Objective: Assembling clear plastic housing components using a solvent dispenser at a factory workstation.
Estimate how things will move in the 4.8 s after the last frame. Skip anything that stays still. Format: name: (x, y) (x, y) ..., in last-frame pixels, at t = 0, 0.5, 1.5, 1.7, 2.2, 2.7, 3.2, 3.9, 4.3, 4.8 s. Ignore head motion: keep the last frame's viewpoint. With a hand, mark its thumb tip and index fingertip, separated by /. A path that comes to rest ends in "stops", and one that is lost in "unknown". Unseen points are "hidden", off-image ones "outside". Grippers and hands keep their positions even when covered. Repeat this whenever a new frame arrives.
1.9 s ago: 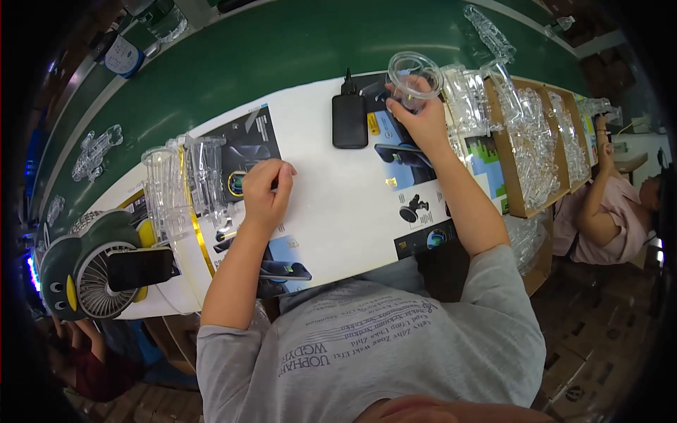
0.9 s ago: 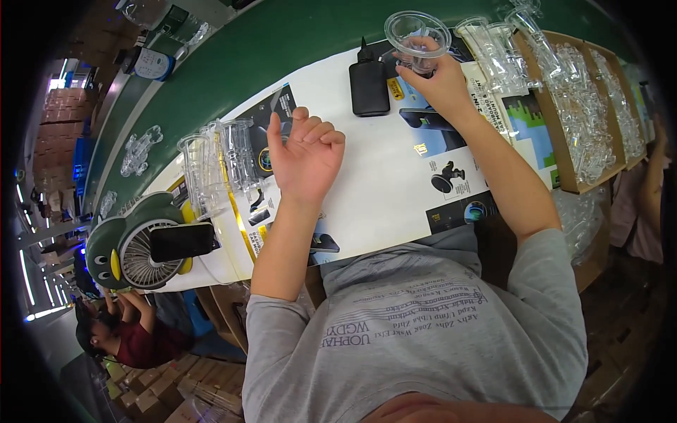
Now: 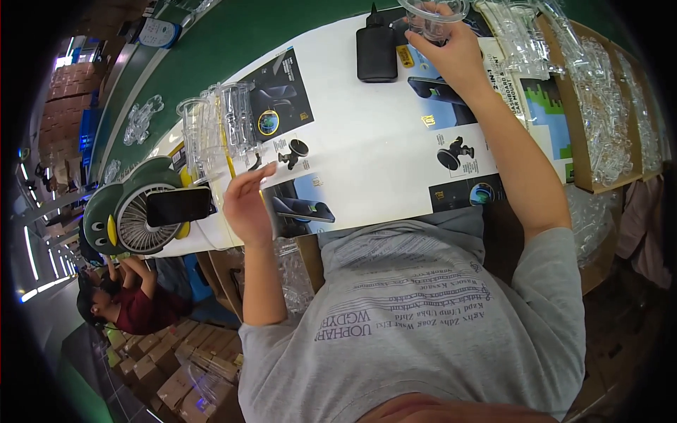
clear plastic leg piece with round rim: (434, 15) (429, 31) (455, 25) (443, 15) (441, 12) (431, 7) (445, 16) stops
left hand: (223, 191)/(260, 176) (299, 174)/(320, 162) (259, 159)/(267, 174) (231, 169)/(230, 181) (219, 151)/(217, 154) (212, 175)/(215, 170) (186, 233)/(195, 219) (175, 304)/(147, 290) (126, 312)/(117, 305) (127, 313)/(122, 299)
right hand: (411, 33)/(420, 12) (409, 33)/(414, 12) (448, 32)/(445, 10) (422, 29)/(429, 15) (417, 30)/(426, 6) (411, 36)/(423, 7) (404, 168)/(399, 126) (216, 278)/(189, 268) (219, 297)/(195, 288) (244, 364)/(176, 335)

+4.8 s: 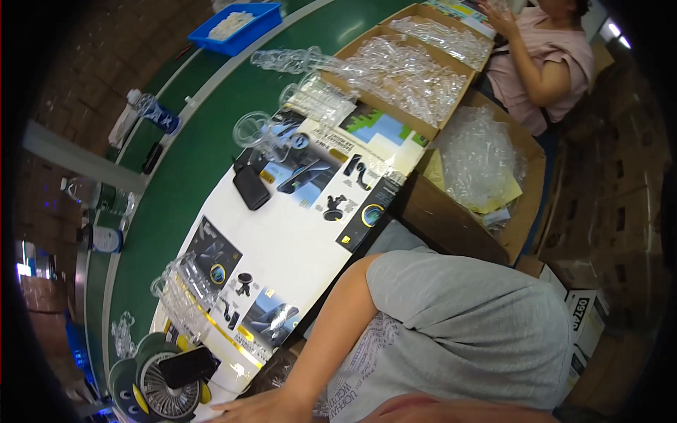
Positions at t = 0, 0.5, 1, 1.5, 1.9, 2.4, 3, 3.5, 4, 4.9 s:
clear plastic leg piece with round rim: (263, 136) (263, 136) (263, 136) (263, 136) (263, 136) (260, 122) (272, 65) (239, 98) (241, 229) (249, 238)
clear plastic figure body with arms: (286, 60) (286, 60) (286, 60) (286, 60) (286, 60) (286, 60) (258, 75) (207, 114) (205, 218) (168, 248)
right hand: outside outside outside (272, 267)/(259, 267) (302, 171)/(295, 141) (258, 135)/(267, 123) (258, 54)/(264, 60) (241, 88)/(235, 99) (257, 253)/(235, 234) (263, 252)/(253, 236)

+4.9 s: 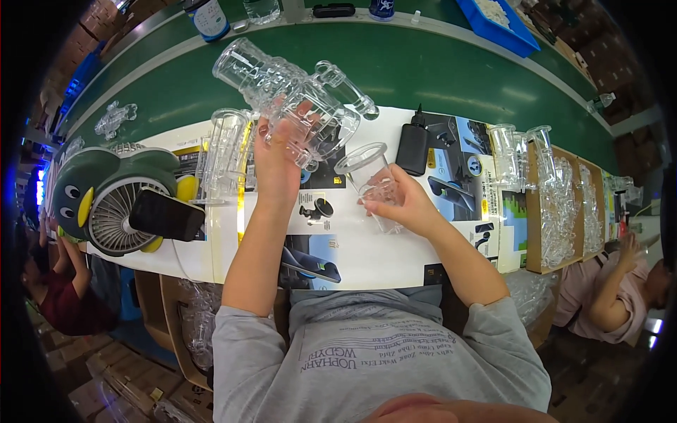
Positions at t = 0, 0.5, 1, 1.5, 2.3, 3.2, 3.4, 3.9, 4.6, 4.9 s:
clear plastic figure body with arms: (293, 100) (310, 108) (315, 111) (316, 111) (318, 111) stops
left hand: (282, 119)/(280, 101) (298, 124)/(296, 107) (303, 123)/(301, 109) unknown

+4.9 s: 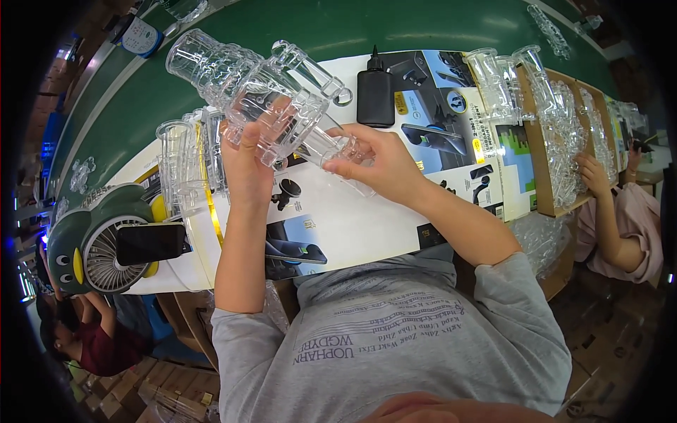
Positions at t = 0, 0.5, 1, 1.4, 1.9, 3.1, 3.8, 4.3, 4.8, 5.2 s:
clear plastic leg piece with round rim: (334, 150) (338, 147) (321, 201) (323, 200) (325, 199) (361, 201) (349, 0) outside outside outside
clear plastic figure body with arms: (252, 92) (255, 91) (222, 160) (221, 167) (219, 171) (221, 174) (268, 12) (272, 17) (240, 29) (240, 29)
clear plastic leg piece with round rim: (215, 147) (215, 147) (215, 147) (215, 147) (215, 147) (215, 147) (215, 147) (215, 147) (215, 147) (269, 115)
left hand: (250, 124)/(245, 98) (247, 121)/(243, 99) (152, 152)/(183, 103) (155, 159)/(185, 115) (151, 167)/(181, 119) (153, 176)/(177, 118) (321, 134)/(326, 133) (302, 124)/(300, 117) (278, 122)/(254, 87) (273, 137)/(252, 95)
right hand: (330, 171)/(330, 138) (331, 171)/(329, 137) (326, 216)/(307, 200) (311, 215)/(310, 204) (310, 218)/(309, 206) (339, 234)/(326, 186) (375, 17)/outside (377, 8)/outside (387, 90)/(363, 89) (389, 92)/(356, 85)

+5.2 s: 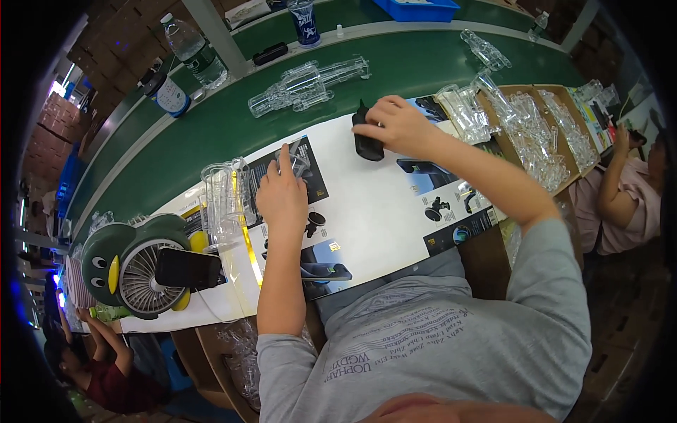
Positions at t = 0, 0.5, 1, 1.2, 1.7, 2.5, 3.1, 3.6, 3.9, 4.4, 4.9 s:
clear plastic leg piece with round rim: (296, 162) (303, 156) (301, 158) (295, 161) (306, 159) (309, 166) stops
black solvent bottle with nozzle: (368, 136) (399, 108) (406, 133) (407, 134) (404, 144) (396, 149) (395, 148) (396, 145) (398, 144) stops
left hand: (299, 182)/(281, 148) (314, 167)/(280, 138) (317, 166)/(285, 144) (321, 169)/(281, 147) (322, 171)/(296, 148) (329, 169)/(304, 150) stops
right hand: (383, 137)/(359, 134) (401, 108)/(394, 93) (401, 136)/(399, 112) (401, 138)/(400, 114) (400, 148)/(400, 119) (392, 153)/(388, 127) (390, 151)/(386, 127) (393, 147)/(389, 123) (395, 147)/(392, 122) stops

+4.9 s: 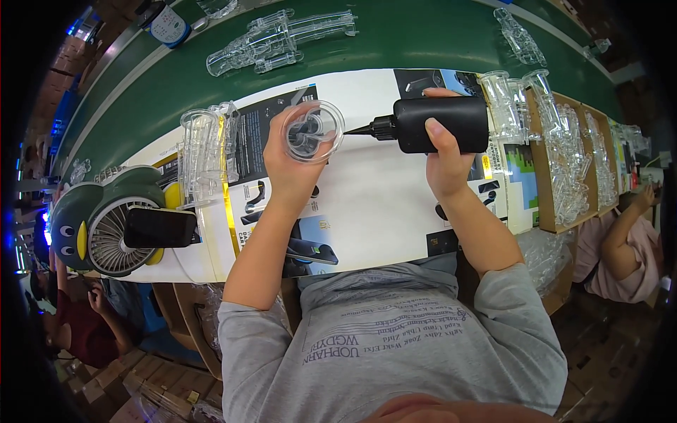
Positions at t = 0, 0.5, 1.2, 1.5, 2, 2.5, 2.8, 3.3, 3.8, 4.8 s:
clear plastic leg piece with round rim: (312, 132) (312, 135) (310, 129) (308, 133) (311, 127) (307, 133) (309, 134) (312, 130) (311, 130) (312, 118)
left hand: (333, 136)/(308, 107) (331, 142)/(310, 110) (337, 140)/(303, 105) (336, 140)/(299, 105) (331, 140)/(301, 100) (331, 137)/(294, 101) (331, 138)/(301, 104) (327, 139)/(309, 98) (327, 133)/(305, 103) (321, 131)/(292, 101)

